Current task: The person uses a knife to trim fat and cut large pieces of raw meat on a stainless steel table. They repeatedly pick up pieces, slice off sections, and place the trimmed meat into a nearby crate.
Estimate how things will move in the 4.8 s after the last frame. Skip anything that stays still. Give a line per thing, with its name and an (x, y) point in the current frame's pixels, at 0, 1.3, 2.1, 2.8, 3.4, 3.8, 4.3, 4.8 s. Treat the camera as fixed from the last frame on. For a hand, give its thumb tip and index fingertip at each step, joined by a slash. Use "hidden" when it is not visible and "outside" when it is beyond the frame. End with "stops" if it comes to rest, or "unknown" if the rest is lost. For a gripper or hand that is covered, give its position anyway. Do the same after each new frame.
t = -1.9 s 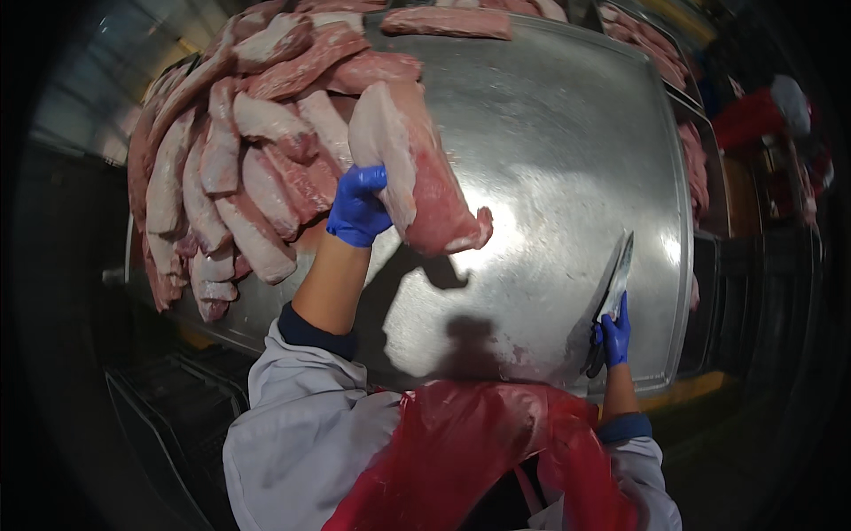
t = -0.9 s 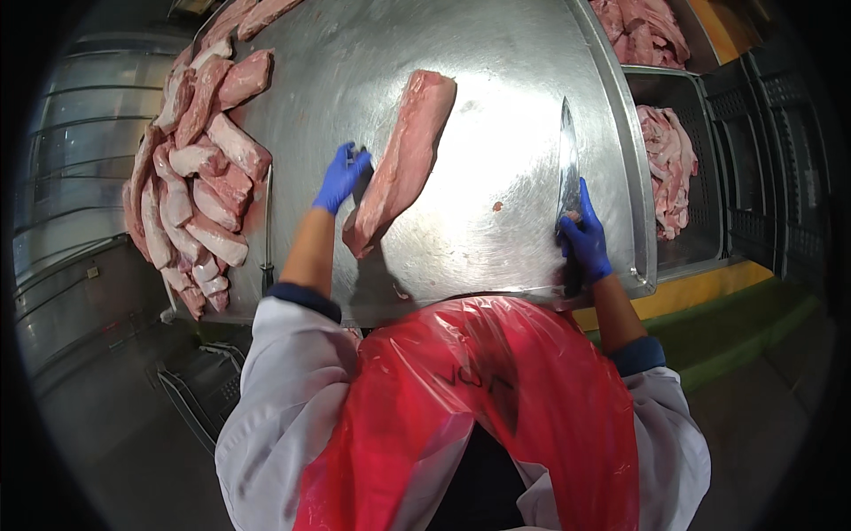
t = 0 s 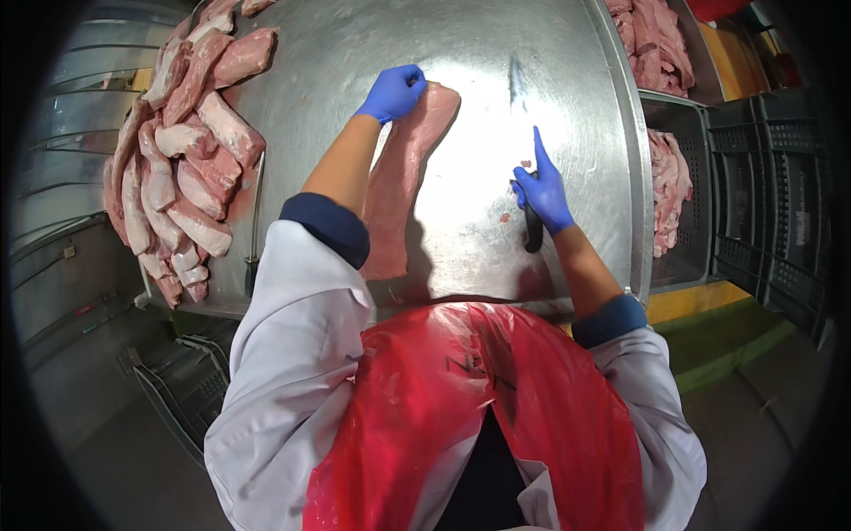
large knife with black handle: (524, 151) (438, 105) (471, 149) (467, 143) (587, 206) (572, 208) (597, 231) (574, 222)
long raw pork loin: (398, 179) (393, 185) (382, 186) (402, 176) (435, 183) (440, 176) (421, 207) (412, 189)
left hand: (424, 84)/(422, 84) (418, 83)/(419, 85) (288, 180)/(286, 174) (412, 228)/(369, 200) (362, 217)/(359, 210) (436, 195)/(433, 151) (498, 232)/(504, 223) (502, 181)/(500, 175)
right hand: (517, 171)/(535, 129) (436, 109)/(437, 76) (477, 169)/(469, 124) (461, 157)/(468, 113) (579, 232)/(601, 187) (563, 228)/(586, 186) (585, 251)/(610, 215) (565, 241)/(587, 202)

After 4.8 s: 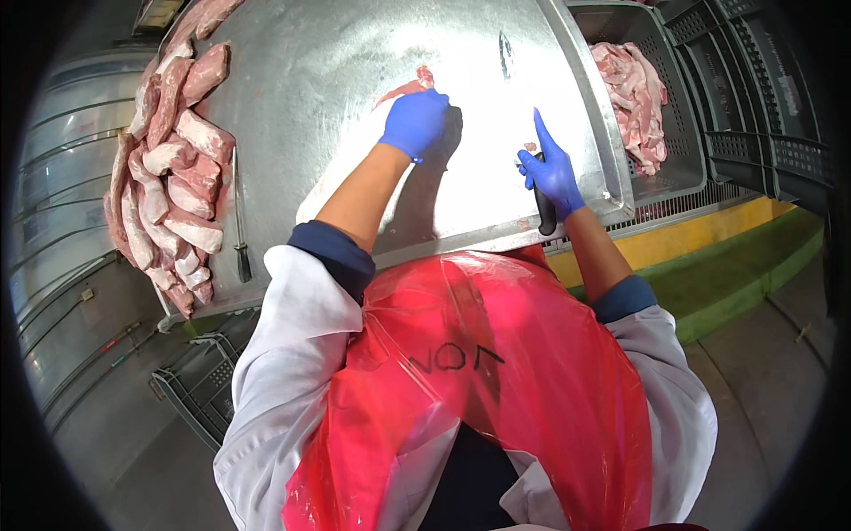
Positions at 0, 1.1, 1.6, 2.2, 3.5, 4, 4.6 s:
large knife with black handle: (527, 134) (436, 126) (525, 139) (436, 137) (379, 115) (385, 186) (360, 212)
long raw pork loin: (366, 143) (373, 149) (373, 146) (362, 150) (365, 150) (364, 159) (335, 170)
long wide strip of fat: hidden hidden hidden hidden (350, 138) (310, 145) (271, 151)
left hand: (445, 112)/(443, 108) (410, 90)/(410, 93) (347, 183)/(340, 164) (421, 131)/(412, 136) (398, 89)/(393, 95) (322, 83)/(329, 81) (255, 78)/(267, 75)
right hand: (522, 156)/(536, 111) (439, 139)/(432, 96) (528, 163)/(537, 118) (442, 160)/(437, 116) (403, 162)/(403, 134) (394, 194)/(384, 172) (334, 194)/(332, 173)

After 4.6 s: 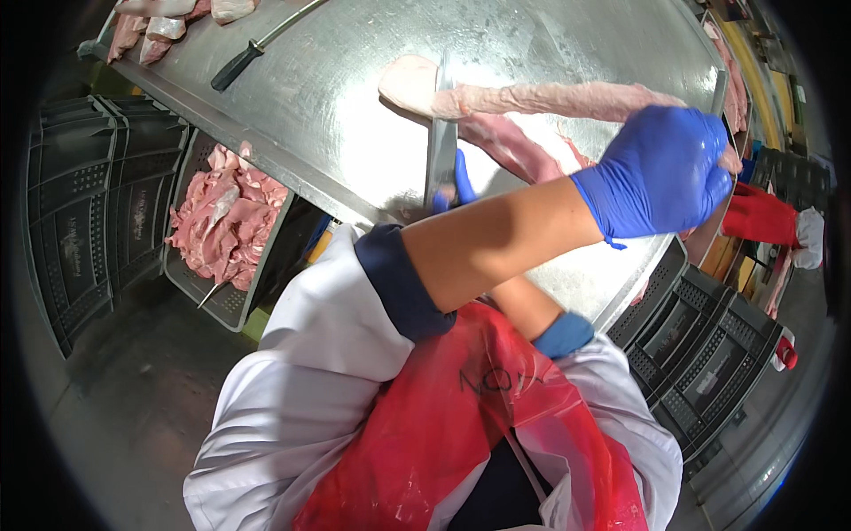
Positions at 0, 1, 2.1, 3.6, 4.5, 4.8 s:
large knife with black handle: (440, 175) (453, 133) (525, 132) (578, 220) (567, 202) (555, 198)
long raw pork loin: (481, 127) (491, 120) (491, 120) (491, 120) (514, 126) (494, 129)
long wide strip of fat: (565, 100) (224, 200) hidden hidden hidden hidden
left hand: (725, 176)/(712, 166) (67, 287)/(71, 275) (208, 168)/(192, 144) (427, 176)/(420, 172) (456, 67)/(467, 35) (463, 124)/(474, 97)
right hand: (443, 137)/(455, 114) (463, 166)/(459, 125) (568, 147)/(528, 122) (608, 239)/(580, 210) (552, 233)/(579, 210) (543, 223)/(573, 201)

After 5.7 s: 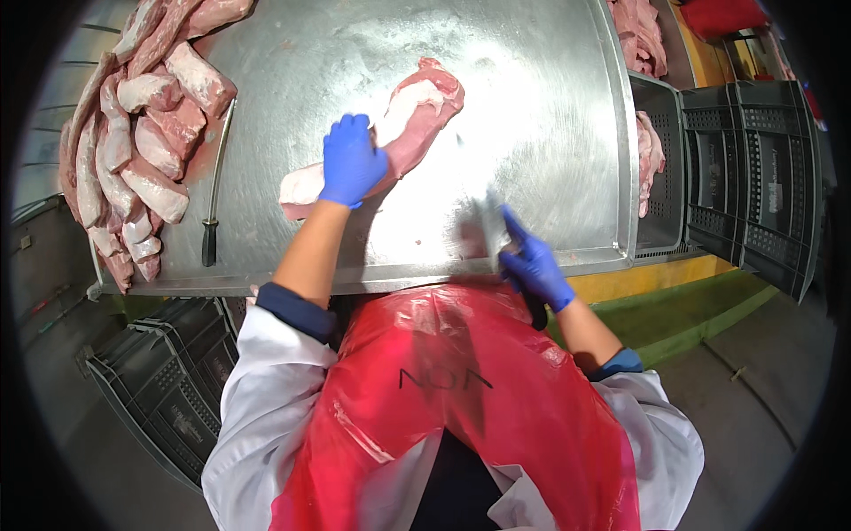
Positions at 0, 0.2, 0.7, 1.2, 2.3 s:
large knife with black handle: (505, 246) (534, 132) (447, 143) (430, 129) (374, 165)
left hand: (388, 143)/(372, 125) (436, 98)/(416, 88) (400, 92)/(395, 99) (417, 77)/(411, 86) (397, 49)/(398, 58)
right hand: (503, 242)/(508, 197) (528, 159)/(544, 119) (451, 153)/(441, 117) (433, 144)/(425, 105) (380, 188)/(374, 141)

